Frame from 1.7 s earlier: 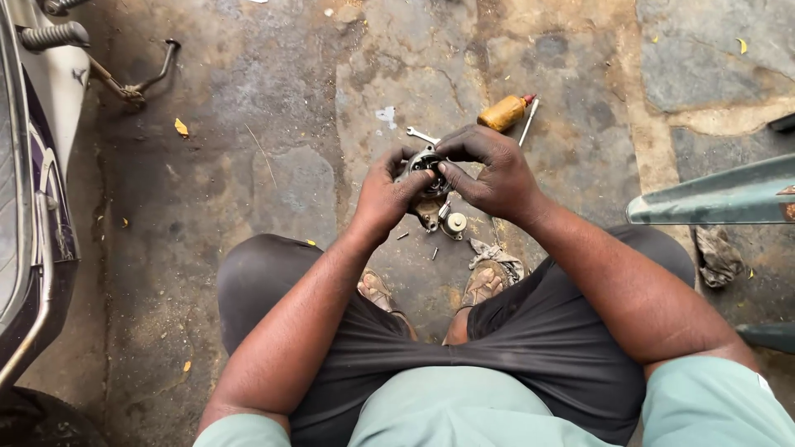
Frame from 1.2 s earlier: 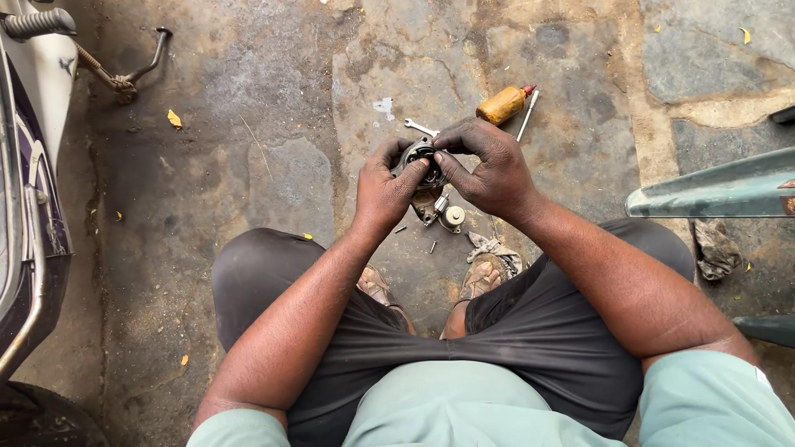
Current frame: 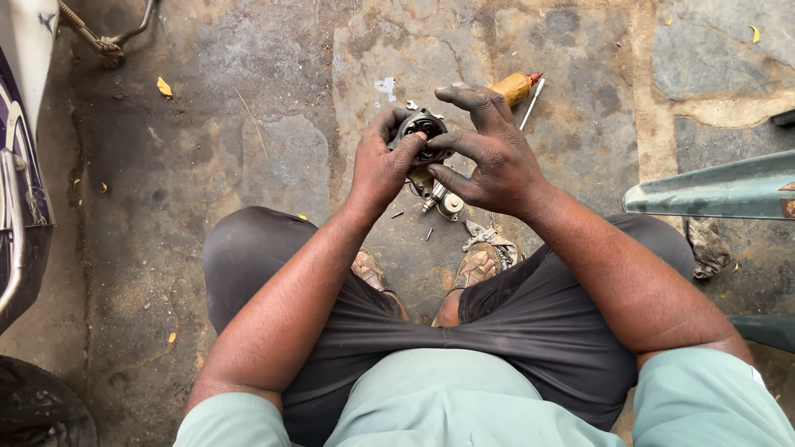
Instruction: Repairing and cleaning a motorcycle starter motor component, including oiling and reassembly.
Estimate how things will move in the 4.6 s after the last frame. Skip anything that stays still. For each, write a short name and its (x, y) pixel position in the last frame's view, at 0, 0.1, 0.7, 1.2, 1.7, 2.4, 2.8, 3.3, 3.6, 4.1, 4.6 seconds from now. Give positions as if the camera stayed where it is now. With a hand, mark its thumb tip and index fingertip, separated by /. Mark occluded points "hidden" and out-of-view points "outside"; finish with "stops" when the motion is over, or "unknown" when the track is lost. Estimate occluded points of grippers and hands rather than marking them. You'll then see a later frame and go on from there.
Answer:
metal starter motor housing: (422, 137) (422, 136) (421, 124) (375, 121) (392, 139) (407, 138) (404, 139) stops
yellow oil bottle with red nozzle: (513, 88) (513, 88) (513, 88) (476, 68) (459, 62) outside (316, 27) outside outside outside outside
left hand: (420, 135)/(417, 123) (419, 136)/(418, 122) (405, 112)/(413, 110) (340, 83)/(366, 92) (378, 100)/(392, 125) (386, 99)/(408, 119) (381, 102)/(407, 117) (369, 99)/(390, 103) (374, 98)/(394, 111) stops

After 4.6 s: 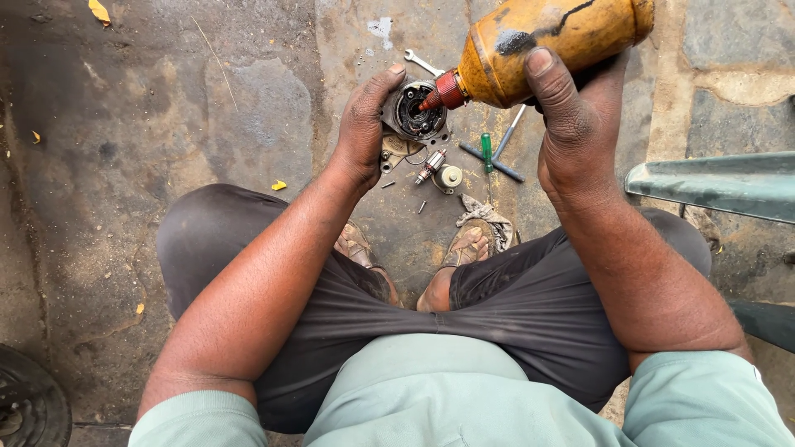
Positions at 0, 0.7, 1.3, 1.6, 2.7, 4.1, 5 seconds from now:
right hand: (542, 70)/(579, 21) (546, 71)/(583, 18) (545, 74)/(587, 21) (544, 74)/(588, 18) (542, 76)/(587, 19) (544, 79)/(597, 14) (543, 78)/(593, 21)

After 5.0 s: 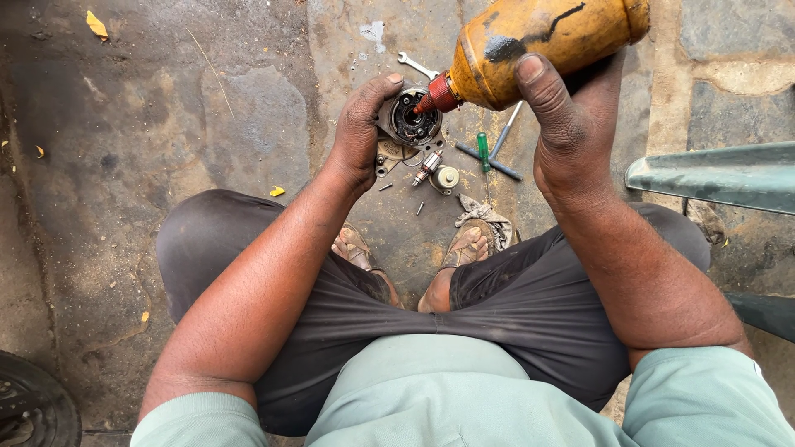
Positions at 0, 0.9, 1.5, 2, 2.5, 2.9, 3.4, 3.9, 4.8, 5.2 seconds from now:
right hand: (531, 76)/(580, 18) (536, 76)/(592, 4) (535, 76)/(590, 3) (527, 65)/(570, 4) (523, 75)/(564, 18) (520, 79)/(561, 21) (531, 84)/(569, 21) (526, 86)/(573, 27) stops

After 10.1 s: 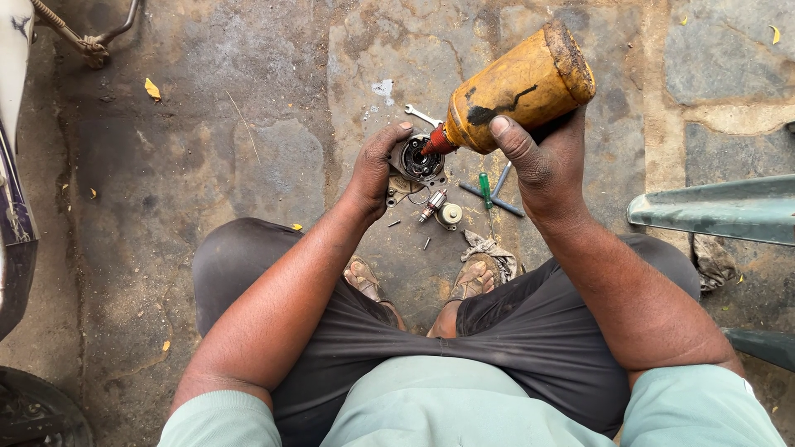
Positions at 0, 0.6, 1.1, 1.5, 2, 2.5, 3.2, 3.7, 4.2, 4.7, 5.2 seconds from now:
metal starter motor housing: (419, 158) (419, 159) (424, 165) (417, 162) (414, 167) (425, 139) (449, 162) (438, 162) (435, 179) (422, 184) (419, 180)
yellow oil bottle with red nozzle: (517, 91) (516, 92) (513, 85) (466, 150) (461, 177) (477, 155) stops
left hand: (403, 127)/(414, 136) (403, 127)/(413, 133) (407, 134)/(419, 141) (402, 131)/(414, 140) (406, 138)/(416, 145) (414, 127)/(419, 134) (438, 140)/(451, 147) (426, 136)/(453, 149) (429, 148)/(458, 160) (409, 159)/(437, 153) (409, 147)/(445, 154)
right hand: (498, 127)/(536, 77) (498, 129)/(533, 80) (542, 66)/(486, 85) (464, 151)/(485, 146) (457, 167)/(474, 145) (448, 129)/(455, 106) (464, 170)/(447, 172) (456, 175)/(441, 183) (447, 186)/(431, 192) (445, 208)/(432, 189) (446, 193)/(427, 201)

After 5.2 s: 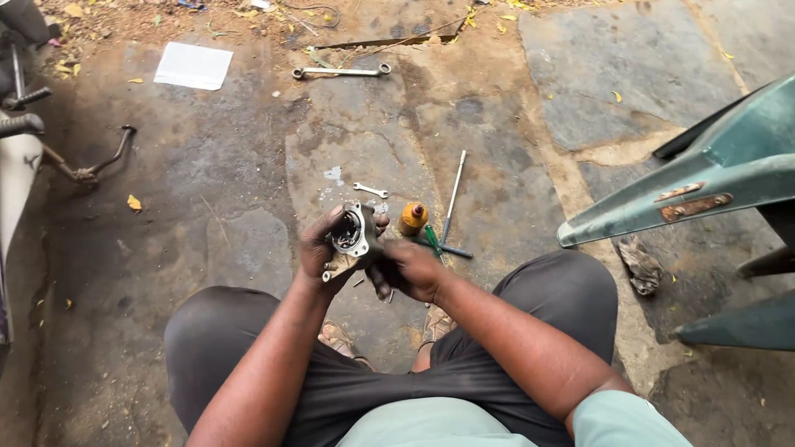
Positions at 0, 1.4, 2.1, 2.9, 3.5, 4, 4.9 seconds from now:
right hand: (379, 244)/(366, 255) (379, 236)/(365, 273) (377, 241)/(368, 277) (374, 247)/(359, 259) (377, 241)/(365, 260) (376, 247)/(364, 265) (379, 245)/(366, 257)

